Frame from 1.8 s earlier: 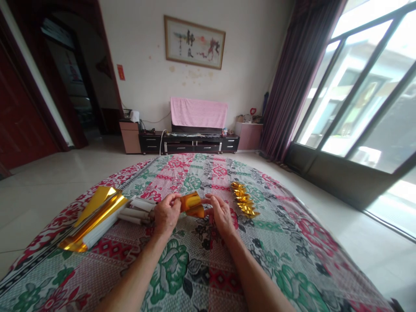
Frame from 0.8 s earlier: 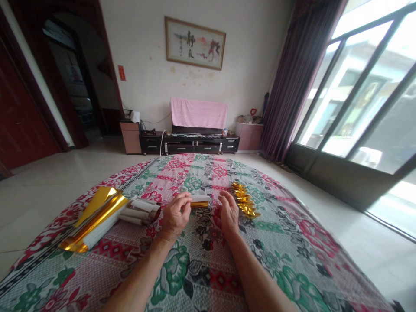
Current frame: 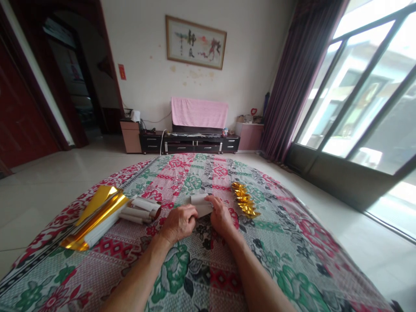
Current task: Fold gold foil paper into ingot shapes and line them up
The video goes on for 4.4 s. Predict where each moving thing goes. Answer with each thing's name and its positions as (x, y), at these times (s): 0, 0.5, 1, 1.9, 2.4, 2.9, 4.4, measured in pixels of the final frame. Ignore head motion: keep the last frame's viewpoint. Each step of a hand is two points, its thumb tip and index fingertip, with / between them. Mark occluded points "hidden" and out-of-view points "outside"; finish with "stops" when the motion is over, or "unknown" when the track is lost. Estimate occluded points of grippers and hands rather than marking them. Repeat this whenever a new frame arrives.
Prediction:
left hand: (192, 215)/(199, 217) (191, 213)/(197, 214) (193, 211)/(197, 209) (194, 210)/(191, 217) (193, 212)/(191, 217) (192, 212)/(191, 216) (190, 216)/(198, 218)
right hand: (216, 213)/(205, 197) (214, 220)/(205, 213) (210, 212)/(206, 217) (211, 210)/(210, 215) (211, 212)/(211, 216) (212, 213)/(212, 217) (208, 215)/(205, 216)

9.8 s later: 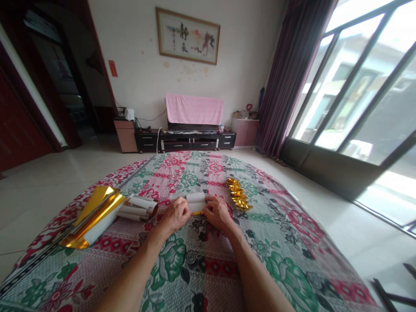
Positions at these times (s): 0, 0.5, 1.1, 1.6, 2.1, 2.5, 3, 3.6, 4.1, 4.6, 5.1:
left hand: (188, 210)/(187, 213) (187, 209)/(187, 213) (187, 210)/(187, 213) (189, 210)/(190, 212) (187, 211)/(191, 212) (187, 212)/(193, 216) (183, 212)/(188, 218) (189, 213)/(194, 212) (187, 200)/(190, 201) (189, 198)/(187, 190) (192, 202)/(193, 190)
right hand: (207, 209)/(204, 214) (208, 209)/(205, 213) (208, 210)/(205, 213) (206, 210)/(201, 212) (201, 212)/(202, 213) (205, 211)/(201, 212) (205, 211)/(201, 212) (205, 210)/(202, 211) (202, 204)/(203, 200) (205, 200)/(208, 191) (202, 205)/(203, 190)

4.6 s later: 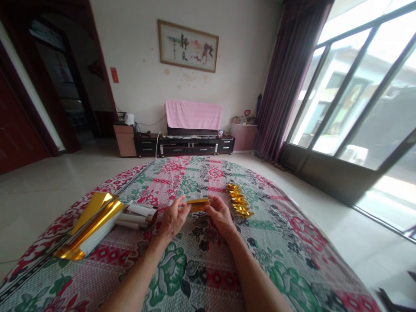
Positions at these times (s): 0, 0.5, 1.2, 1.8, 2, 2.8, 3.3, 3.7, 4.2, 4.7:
small gold foil sheet with white back: (198, 205) (196, 206) (197, 211) (197, 212) (197, 212) (197, 212) (196, 212) (197, 213) (200, 214) (202, 212)
left hand: (189, 205)/(186, 197) (191, 209)/(193, 197) (191, 208)/(191, 203) (191, 207)/(191, 211) (190, 207)/(190, 201) (188, 211)/(192, 199) (188, 212)/(192, 201) (190, 211)/(193, 200) (191, 214)/(195, 209) (195, 218)/(202, 216)
right hand: (205, 207)/(208, 198) (202, 212)/(203, 196) (203, 211)/(202, 203) (203, 211)/(202, 205) (203, 210)/(203, 202) (202, 211)/(202, 202) (201, 212)/(201, 203) (201, 212)/(201, 203) (206, 207)/(204, 201) (208, 206)/(206, 200)

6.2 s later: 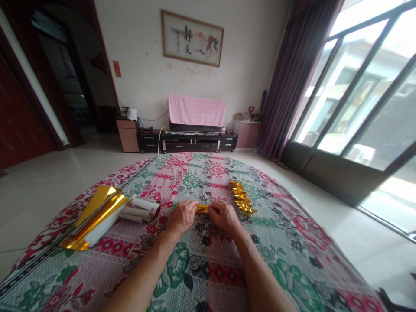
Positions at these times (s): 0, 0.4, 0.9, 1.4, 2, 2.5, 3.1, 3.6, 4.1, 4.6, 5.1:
left hand: (195, 207)/(200, 204) (196, 206)/(199, 204) (196, 205)/(198, 206) (196, 206)/(196, 209) (196, 205)/(196, 208) (196, 204)/(196, 207) (197, 204)/(195, 207) (196, 204)/(196, 207) (196, 204)/(195, 208) stops

